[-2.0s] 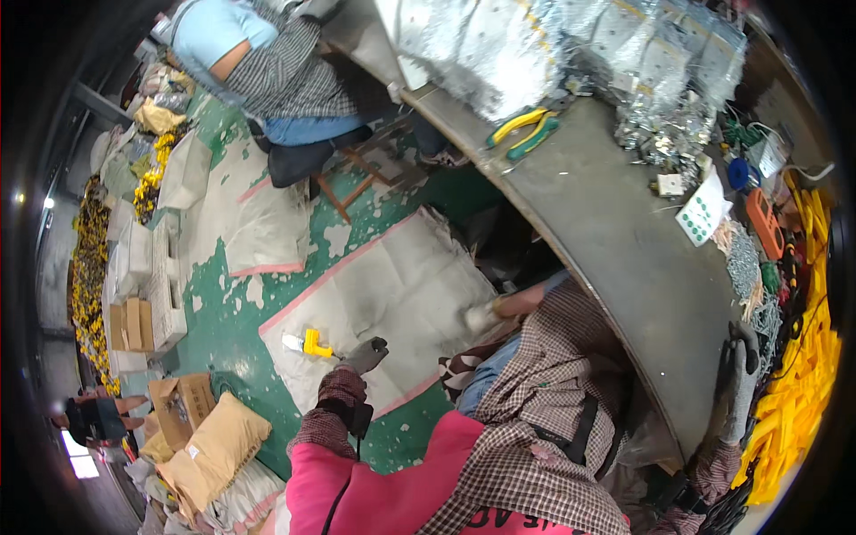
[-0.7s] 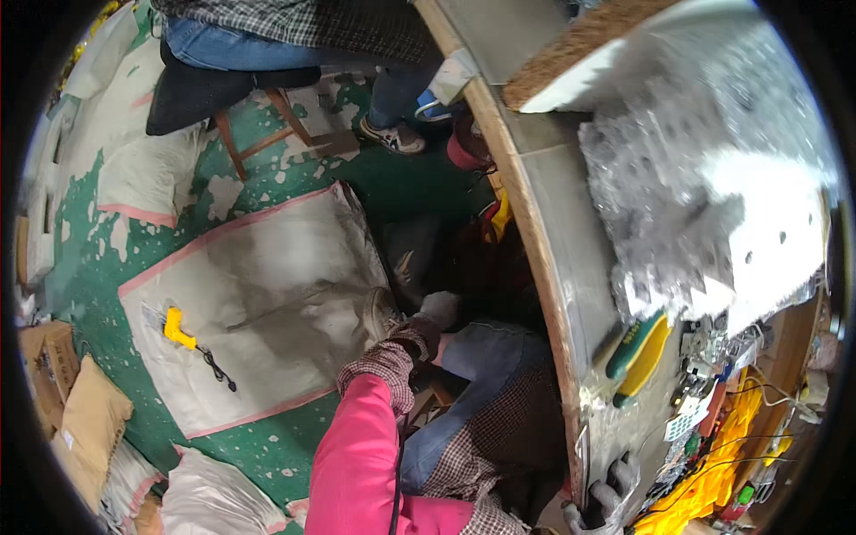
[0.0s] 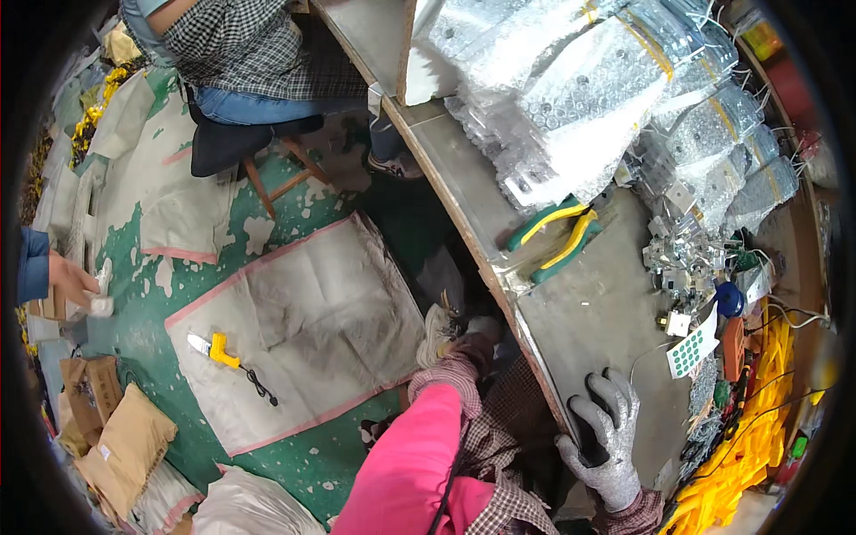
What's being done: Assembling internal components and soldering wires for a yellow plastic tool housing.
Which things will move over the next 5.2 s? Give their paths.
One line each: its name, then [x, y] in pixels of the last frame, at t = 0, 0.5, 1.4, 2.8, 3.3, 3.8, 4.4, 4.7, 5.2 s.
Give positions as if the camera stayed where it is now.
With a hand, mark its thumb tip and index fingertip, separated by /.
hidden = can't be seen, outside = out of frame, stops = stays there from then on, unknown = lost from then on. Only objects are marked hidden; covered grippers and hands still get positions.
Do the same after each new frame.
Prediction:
bubble-wrapped metal heating blade: hidden hidden hidden hidden hidden hidden [524, 20] [690, 374] [646, 441]
left hand: [501, 330]/[502, 324] [480, 263]/[463, 244] [499, 287]/[500, 286] [396, 375]/[397, 369] [425, 360]/[418, 356] [412, 378]/[406, 371] [585, 52]/outside [675, 401]/[701, 390] [637, 482]/[653, 467]
right hand: [566, 442]/[578, 404] [588, 455]/[615, 422] [571, 455]/[594, 425] [559, 466]/[588, 425] [581, 488]/[597, 461] [578, 502]/[604, 478] [604, 522]/[623, 504] [684, 485]/[697, 474] [702, 468]/[711, 463]

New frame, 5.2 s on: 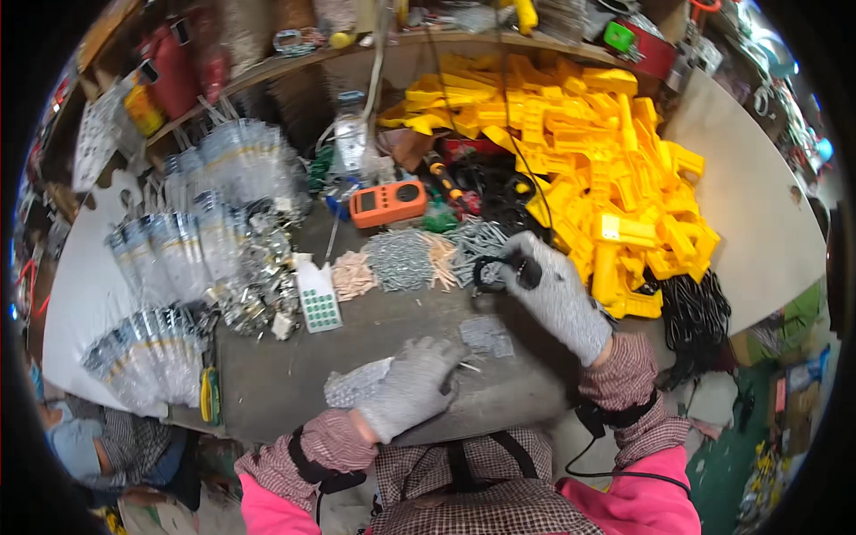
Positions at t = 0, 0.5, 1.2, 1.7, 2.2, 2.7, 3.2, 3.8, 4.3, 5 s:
bubble-wrapped metal heating blade: [374, 379] [379, 378] [374, 382] [359, 385] [386, 390] [386, 390] [386, 390] [386, 390] [386, 390] [356, 386]
yellow plastic tool housing: [615, 246] [615, 246] [601, 264] [519, 327] [514, 351] [515, 362] [513, 373] [510, 381] [518, 366] [456, 359]
black plastic collar: [492, 273] [480, 339] [445, 367] [421, 386] stops
long silver screw: hidden hidden hidden hidden hidden hidden [531, 341] [508, 355] [487, 366] hidden
long silver screw: hidden hidden hidden hidden hidden hidden [524, 381] [528, 384] [487, 391] hidden
left hand: [461, 376]/[464, 348] [474, 359]/[468, 343] [457, 389]/[445, 349] [439, 401]/[428, 344] [457, 295]/[472, 276] [477, 284]/[487, 278] [533, 336]/[537, 324] [536, 358]/[542, 343] [456, 375]/[453, 301] [433, 407]/[422, 355]
right hand: [507, 276]/[513, 257] [484, 359]/[489, 333] [616, 262]/[598, 235] [467, 363]/[458, 352] [511, 387]/[519, 339] [527, 274]/[528, 269] [544, 391]/[538, 375] [539, 389]/[536, 381] [543, 390]/[546, 368] [480, 384]/[482, 352]

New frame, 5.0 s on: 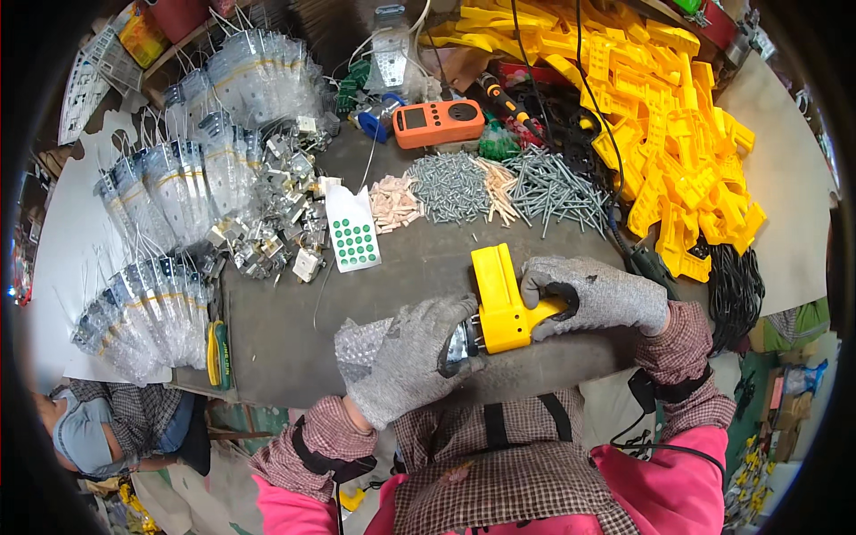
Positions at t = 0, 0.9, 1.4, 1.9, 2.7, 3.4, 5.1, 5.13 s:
yellow plastic tool housing: [508, 309] [507, 309] [496, 311] [502, 313] [496, 302] [491, 301] [518, 326] [517, 325]
black plastic collar: [472, 336] [468, 336] [462, 338] [465, 338] [465, 327] [455, 324] [473, 340] [472, 340]
dark electric screwdriver: [651, 272] [704, 272] [621, 275] [616, 273] [627, 278] [621, 287] hidden hidden
black and orange soldering iron: [503, 103] [503, 103] [503, 103] [503, 103] [503, 103] [503, 103] [512, 88] [511, 88]
left hand: [479, 364]/[468, 303] [479, 361]/[469, 305] [474, 363]/[463, 306] [473, 359]/[466, 308] [456, 353]/[463, 303] [433, 369]/[461, 336] [480, 360]/[483, 305] [480, 359]/[484, 304]
right hand: [538, 338]/[539, 301] [696, 262]/[707, 228] [667, 254]/[650, 240] [668, 251]/[650, 235] [681, 262]/[662, 235] [674, 268]/[652, 254] [528, 121]/[521, 110] [524, 124]/[520, 117]

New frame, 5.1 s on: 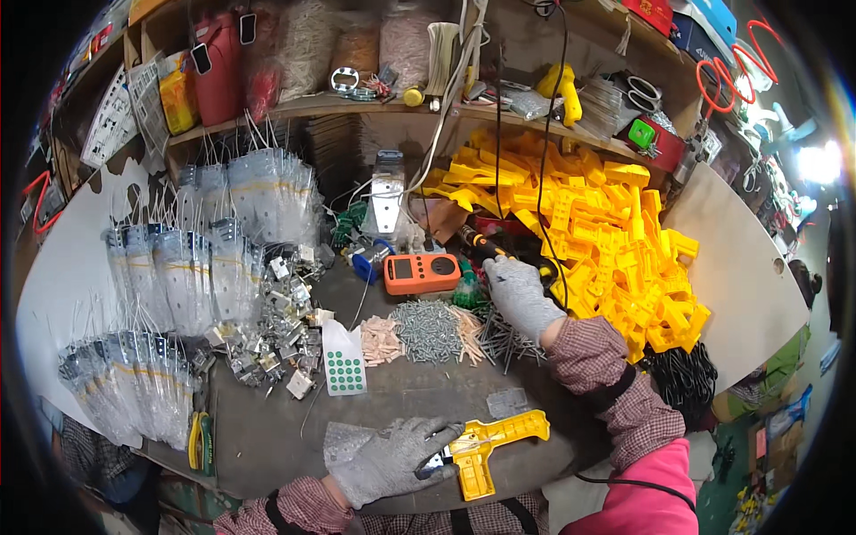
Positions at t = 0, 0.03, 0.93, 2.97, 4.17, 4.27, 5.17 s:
short red wire: hidden hidden hidden [530, 388] [521, 407] [525, 418] [499, 471]
left hand: [452, 472]/[454, 428] [452, 472]/[454, 428] [457, 471]/[458, 429] [459, 440]/[463, 419] [451, 428]/[449, 388] [448, 430]/[444, 381] [458, 444]/[456, 433]
right hand: [497, 272]/[491, 262] [493, 274]/[490, 268] [523, 303]/[515, 282] [503, 413]/[501, 400] [499, 431]/[495, 437] [494, 438]/[488, 434] [495, 455]/[479, 441]

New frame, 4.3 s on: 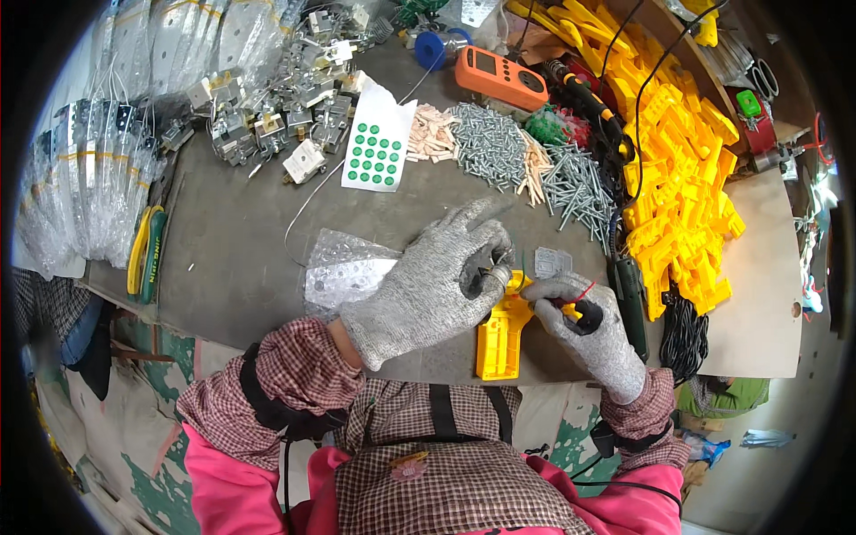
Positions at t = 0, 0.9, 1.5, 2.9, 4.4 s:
short red wire: [583, 293] [525, 350] [517, 265] [505, 275] [519, 278]
short green wire: [512, 259] hidden hidden [518, 248] [498, 274]
left hand: [487, 277]/[504, 209] [501, 299]/[501, 284] [489, 277]/[500, 235] [477, 256]/[466, 195] [488, 289]/[454, 304]
right hand: [539, 306]/[531, 297] [524, 328]/[511, 303] [514, 286]/[498, 265] [509, 267]/[516, 248] [491, 285]/[494, 273]

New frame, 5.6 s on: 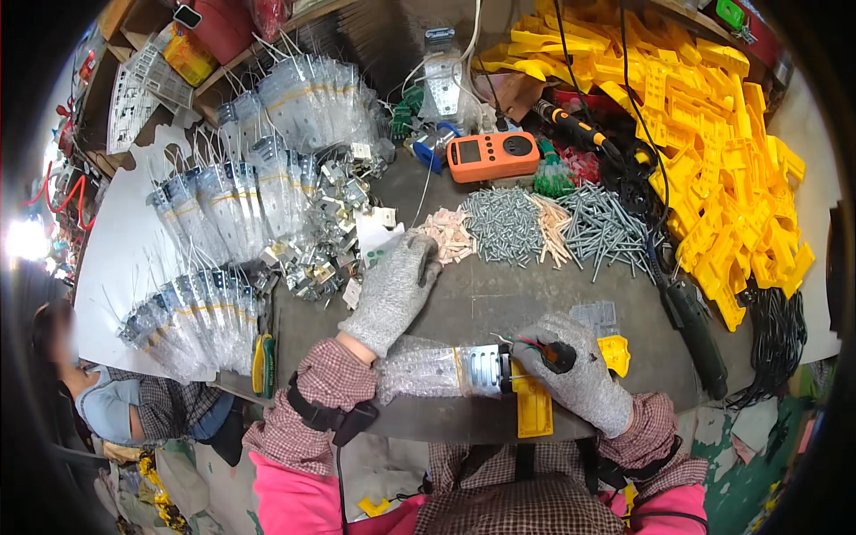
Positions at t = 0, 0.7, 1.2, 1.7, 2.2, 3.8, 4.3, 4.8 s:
bubble-wrapped metal heating blade: [435, 372] [435, 372] [435, 372] [435, 372] [435, 372] [431, 374] [429, 377] [429, 388]
short red wire: [542, 348] [529, 344] [522, 346] [500, 387] stops
short green wire: [524, 342] [518, 341] [521, 350] hidden hidden hidden [492, 381] [492, 381]
small pale insulating sleeve: hidden [474, 330] hidden hidden hidden hidden [456, 379] [456, 379]
bundled black power cord: hidden hidden hidden hidden hidden [655, 223] [670, 269] [670, 269]
left hand: [437, 266]/[430, 255] [474, 339]/[477, 324] [491, 355]/[501, 338] [496, 293]/[503, 280] [538, 257]/[550, 243] [454, 365]/[456, 353] [447, 368]/[450, 361] [449, 355]/[460, 320]
right hand: [518, 354]/[520, 343] [518, 356]/[516, 341] [514, 361]/[517, 348] [636, 311]/[638, 289] [670, 283]/[673, 236] [667, 213]/[668, 186] [715, 382]/[693, 362] [700, 311]/[702, 294]

